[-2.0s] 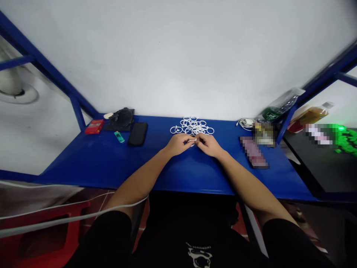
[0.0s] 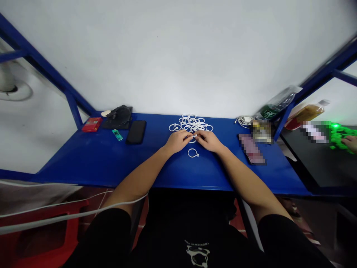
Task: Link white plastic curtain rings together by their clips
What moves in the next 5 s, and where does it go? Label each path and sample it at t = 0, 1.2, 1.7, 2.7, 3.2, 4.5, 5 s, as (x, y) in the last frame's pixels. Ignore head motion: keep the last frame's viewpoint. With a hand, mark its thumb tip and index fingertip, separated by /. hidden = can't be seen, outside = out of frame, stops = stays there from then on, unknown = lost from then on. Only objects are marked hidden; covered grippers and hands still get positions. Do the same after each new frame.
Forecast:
white plastic curtain ring: (192, 138) (192, 153) (192, 155) (196, 159) stops
white plastic curtain ring: hidden (207, 132) (207, 134) (208, 134) (196, 141) (193, 143) (201, 151)
white plastic curtain ring: (177, 127) (177, 127) (177, 127) (177, 127) (177, 127) (177, 127) (187, 136)
left hand: (191, 137)/(192, 137) (198, 159)/(196, 154) (197, 153)/(197, 149) (196, 146)/(197, 141) (194, 140)/(191, 143) (173, 127)/(175, 122) (187, 132)/(190, 129)
right hand: (196, 138)/(193, 136) (206, 130)/(204, 130) (211, 128)/(209, 126) (214, 128)/(213, 128) (198, 140)/(194, 140) (191, 148)/(183, 143) (194, 139)/(192, 135)

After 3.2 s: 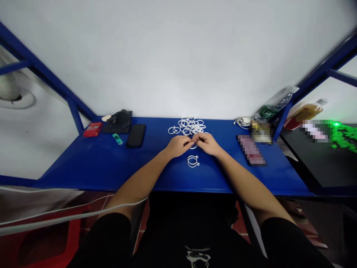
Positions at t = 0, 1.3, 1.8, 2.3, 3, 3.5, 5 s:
white plastic curtain ring: (193, 144) (186, 146) (197, 159) stops
white plastic curtain ring: (176, 130) (176, 130) (186, 138) (189, 139) (191, 143) (189, 148) (183, 160)
white plastic curtain ring: hidden hidden hidden hidden hidden (206, 135) (194, 142)
left hand: (193, 142)/(191, 145) (172, 130)/(174, 125) (186, 134)/(189, 132) (192, 140)/(193, 139) (194, 142)/(195, 143) (197, 150)/(197, 146) (191, 142)/(193, 142)
right hand: (197, 142)/(193, 142) (190, 150)/(182, 146) (193, 141)/(191, 137) (194, 140)/(191, 138) (200, 140)/(194, 140) (213, 133)/(207, 129) (198, 141)/(195, 141)

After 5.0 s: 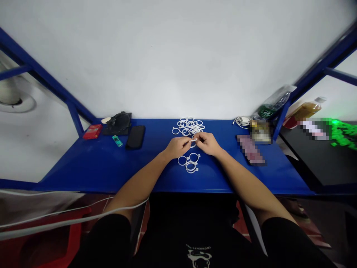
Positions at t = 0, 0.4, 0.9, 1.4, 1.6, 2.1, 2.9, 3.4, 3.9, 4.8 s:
white plastic curtain ring: (193, 143) (191, 144) (188, 152) stops
white plastic curtain ring: hidden hidden (196, 137) (194, 139) (195, 141) (192, 138) (184, 138) (182, 142) (187, 148) (187, 152)
left hand: (190, 142)/(193, 143) (189, 141)/(191, 142) (191, 150)/(193, 148) (189, 145)/(190, 141) (190, 145)/(191, 141) (189, 139)/(190, 132) (184, 137)/(185, 137) (179, 137)/(180, 140) (187, 142)/(191, 143) (189, 140)/(190, 130)
right hand: (197, 141)/(194, 141) (200, 138)/(195, 134) (204, 138)/(200, 136) (201, 139)/(200, 139) (199, 136)/(200, 135) (193, 142)/(191, 139) (190, 146)/(187, 143) (202, 137)/(199, 135) (200, 138)/(199, 138) (197, 136)/(197, 136)

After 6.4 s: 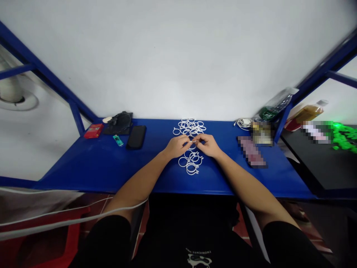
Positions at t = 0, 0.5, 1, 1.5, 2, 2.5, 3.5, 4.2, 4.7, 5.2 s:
white plastic curtain ring: (192, 145) (190, 146) (190, 154) (190, 155) (190, 155) (190, 155) hidden hidden hidden hidden
white plastic curtain ring: hidden hidden (199, 134) (201, 133) (191, 141) (190, 141) (190, 151) (189, 154) hidden hidden
white plastic curtain ring: hidden hidden hidden hidden hidden hidden (203, 136) (193, 138) (193, 145) (193, 146)
left hand: (191, 142)/(189, 146) (193, 147)/(190, 149) (196, 153)/(192, 154) (192, 146)/(193, 140) (189, 140)/(192, 136) (186, 139)/(192, 138) (193, 149)/(194, 149) (190, 140)/(192, 133) (192, 144)/(190, 147) (194, 146)/(191, 148)
right hand: (196, 143)/(193, 143) (201, 141)/(193, 133) (202, 139)/(197, 133) (202, 132)/(200, 128) (194, 140)/(191, 138) (192, 142)/(189, 139) (211, 137)/(206, 133) (196, 140)/(196, 140) (194, 144)/(193, 144) (198, 143)/(193, 142)

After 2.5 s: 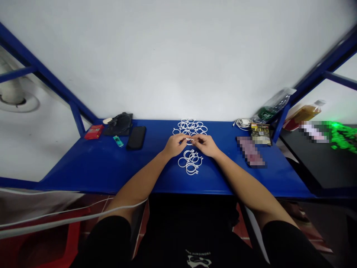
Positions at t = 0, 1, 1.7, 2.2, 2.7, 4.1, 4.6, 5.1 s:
white plastic curtain ring: (190, 141) (190, 151) (189, 155) hidden hidden hidden hidden hidden
white plastic curtain ring: hidden (203, 136) (192, 138) (192, 145) (192, 147) (191, 155) hidden hidden
left hand: (185, 140)/(191, 138) (193, 149)/(193, 149) (190, 140)/(192, 133) (191, 144)/(189, 147) (193, 146)/(190, 149) (192, 144)/(187, 149) (193, 144)/(189, 148) (194, 146)/(190, 148)
right hand: (192, 142)/(189, 139) (210, 137)/(206, 133) (195, 140)/(196, 140) (193, 144)/(193, 144) (197, 143)/(193, 142) (193, 143)/(191, 143) (196, 145)/(192, 144) (197, 144)/(195, 146)

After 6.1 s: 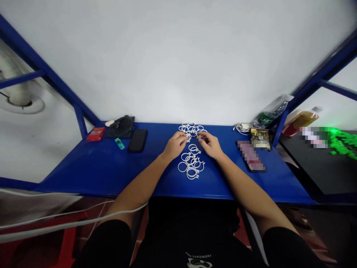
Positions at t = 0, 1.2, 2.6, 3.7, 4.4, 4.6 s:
white plastic curtain ring: (186, 138) (192, 147) hidden hidden hidden hidden
white plastic curtain ring: hidden (200, 134) (195, 142) (196, 150) (193, 148) (193, 148)
left hand: (186, 140)/(189, 139) (192, 147)/(192, 147) (193, 146)/(192, 144) (193, 150)/(192, 151) (192, 147)/(192, 146) (192, 147)/(190, 148)
right hand: (199, 140)/(196, 134) (205, 137)/(200, 133) (200, 142)/(197, 144) (196, 146)/(197, 141) (195, 147)/(193, 148) (196, 147)/(193, 148)

